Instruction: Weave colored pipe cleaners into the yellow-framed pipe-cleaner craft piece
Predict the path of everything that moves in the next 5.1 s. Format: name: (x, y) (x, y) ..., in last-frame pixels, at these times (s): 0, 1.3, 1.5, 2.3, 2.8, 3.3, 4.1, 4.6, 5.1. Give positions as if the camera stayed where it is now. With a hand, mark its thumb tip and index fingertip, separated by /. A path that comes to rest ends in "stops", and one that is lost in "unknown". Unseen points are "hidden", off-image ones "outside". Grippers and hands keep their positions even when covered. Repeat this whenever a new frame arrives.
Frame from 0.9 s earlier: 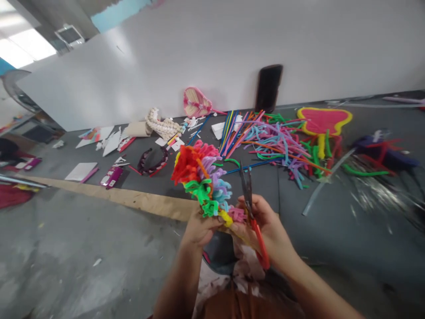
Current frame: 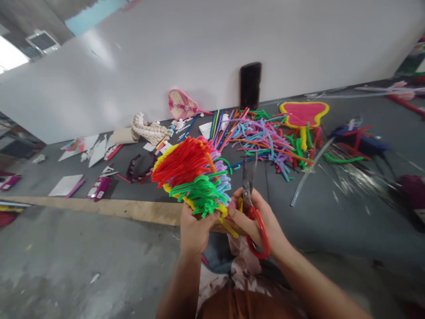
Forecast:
yellow-framed multicolor pipe-cleaner craft: (195, 179) (197, 177) (199, 177) (208, 179) (208, 180) (215, 182) (188, 179) (193, 179) (196, 178)
scissors with red and yellow handles: (250, 207) (250, 212) (253, 203) (241, 205) (261, 195) (237, 194) (266, 187) stops
left hand: (221, 210)/(204, 194) (218, 202)/(205, 190) (222, 205)/(206, 191) (224, 203)/(210, 190) (222, 200)/(207, 190) (229, 204)/(208, 189) (205, 193)/(191, 187) (212, 195)/(195, 190) (215, 197)/(195, 195)
right hand: (227, 212)/(235, 199) (231, 214)/(235, 204) (231, 212)/(238, 200) (227, 208)/(227, 193) (238, 201)/(244, 189) (233, 197)/(224, 185) (263, 190)/(259, 183) (223, 201)/(219, 200) (222, 201)/(223, 204)

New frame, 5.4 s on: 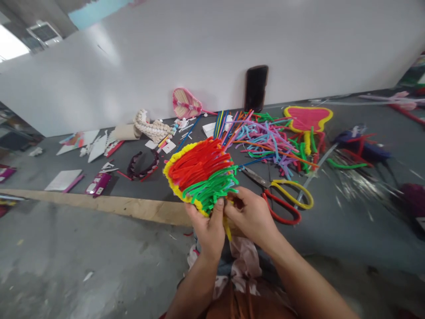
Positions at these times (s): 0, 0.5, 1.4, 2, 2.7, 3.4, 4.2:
yellow-framed multicolor pipe-cleaner craft: (203, 176) (206, 178) (197, 179) (188, 178) (193, 177) (199, 177) (215, 181)
scissors with red and yellow handles: (271, 189) (271, 189) (270, 190) (287, 192) (250, 219) (252, 217) (258, 215)
left hand: (220, 197)/(200, 192) (221, 198)/(207, 190) (207, 190)/(198, 186) (199, 186)/(187, 180) (207, 189)/(197, 181) (211, 188)/(201, 183) (223, 192)/(215, 185)
right hand: (228, 202)/(230, 206) (230, 188)/(229, 197) (277, 194)/(276, 186) (279, 209)/(276, 180) (250, 225)/(240, 205) (249, 222)/(242, 204) (263, 217)/(251, 203)

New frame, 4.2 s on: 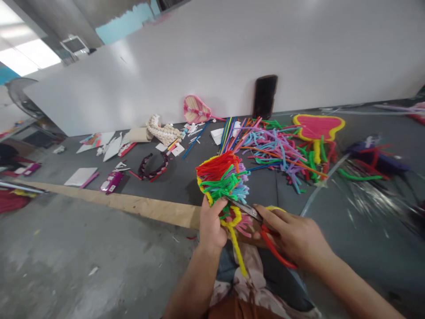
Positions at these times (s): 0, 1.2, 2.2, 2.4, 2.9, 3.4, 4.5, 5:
yellow-framed multicolor pipe-cleaner craft: (221, 184) (224, 176) (224, 180) (216, 179) (210, 177) stops
scissors with red and yellow handles: (263, 222) (298, 190) stops
left hand: (228, 196)/(221, 188) (237, 196)/(221, 184) (223, 190)/(219, 182) (224, 190)/(214, 182) (225, 193)/(213, 183) (229, 195)/(213, 179) (233, 199)/(217, 180) (230, 195)/(217, 180)
right hand: (268, 224)/(256, 208) (249, 187)/(245, 192) (243, 190)/(241, 201) (246, 193)/(240, 188) (238, 196)/(233, 191) (241, 200)/(237, 199) (237, 200)/(239, 200) (235, 198)/(239, 204)

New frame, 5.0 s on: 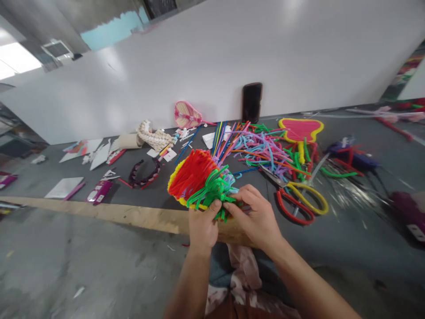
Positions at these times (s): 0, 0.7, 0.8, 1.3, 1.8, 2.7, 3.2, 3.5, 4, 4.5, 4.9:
yellow-framed multicolor pipe-cleaner craft: (203, 183) (200, 183) (196, 183) (183, 181) (182, 179) (195, 178) (202, 175) (198, 176) (200, 179) (215, 186) (214, 184)
scissors with red and yellow handles: (284, 191) (284, 191) (284, 191) (284, 190) (274, 225) (258, 224) (291, 199) (283, 218) (261, 221) stops
left hand: (222, 199)/(210, 184) (221, 195)/(204, 182) (217, 193)/(201, 181) (200, 190)/(188, 179) (204, 186)/(189, 175) (222, 189)/(198, 173) (216, 180)/(203, 172) (214, 184)/(201, 178) (214, 189)/(201, 180) (228, 197)/(217, 188) (225, 192)/(215, 183)
right hand: (228, 201)/(232, 207) (235, 197)/(234, 200) (248, 195)/(242, 192) (288, 197)/(285, 186) (267, 238)/(262, 211) (256, 227)/(247, 207) (274, 206)/(274, 189) (269, 224)/(265, 204) (254, 229)/(246, 209) (258, 226)/(249, 206) (261, 221)/(249, 204)

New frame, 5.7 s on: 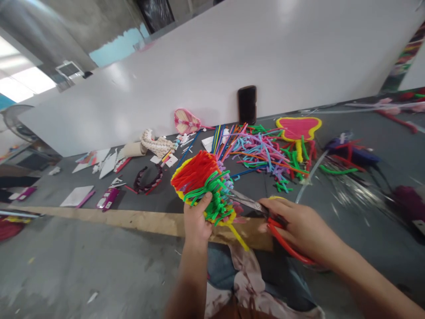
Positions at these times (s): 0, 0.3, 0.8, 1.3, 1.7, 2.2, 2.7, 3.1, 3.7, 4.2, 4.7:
yellow-framed multicolor pipe-cleaner craft: (204, 185) (208, 187) (211, 189) (215, 190) (213, 189) (211, 188) (212, 188) (212, 188) (204, 186) (205, 187) (211, 189)
scissors with red and yellow handles: (270, 215) (271, 215) (270, 214) (265, 213) (265, 214) (265, 213) (262, 212) (261, 213) (280, 197) (267, 208) (263, 206)
left hand: (214, 191)/(206, 187) (217, 191)/(209, 186) (221, 192)/(213, 189) (226, 193)/(216, 185) (224, 193)/(215, 185) (223, 194)/(210, 184) (224, 194)/(210, 184) (225, 191)/(214, 184) (215, 188)/(206, 181) (216, 189)/(207, 183) (214, 187)/(210, 182)
right hand: (264, 220)/(256, 203) (268, 218)/(259, 201) (268, 216)/(258, 200) (261, 212)/(251, 199) (256, 216)/(252, 201) (255, 218)/(253, 201) (256, 216)/(250, 201) (260, 215)/(251, 204) (268, 201)/(268, 192) (258, 212)/(254, 201) (261, 208)/(253, 196)

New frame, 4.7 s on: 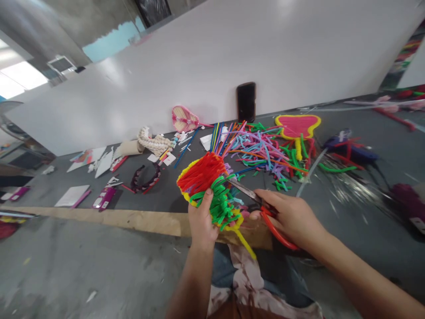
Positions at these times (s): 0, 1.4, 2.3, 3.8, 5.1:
yellow-framed multicolor pipe-cleaner craft: (209, 189) (201, 188) (201, 192) (206, 195) (204, 196)
scissors with red and yellow handles: (263, 206) (289, 188) stops
left hand: (212, 187)/(208, 181) (211, 194)/(201, 186) (213, 205)/(207, 196) (221, 209)/(212, 193) (219, 211)/(210, 197)
right hand: (260, 207)/(252, 195) (219, 219)/(226, 187) (236, 207)/(234, 210) (235, 206)/(237, 212) (223, 209)/(221, 212)

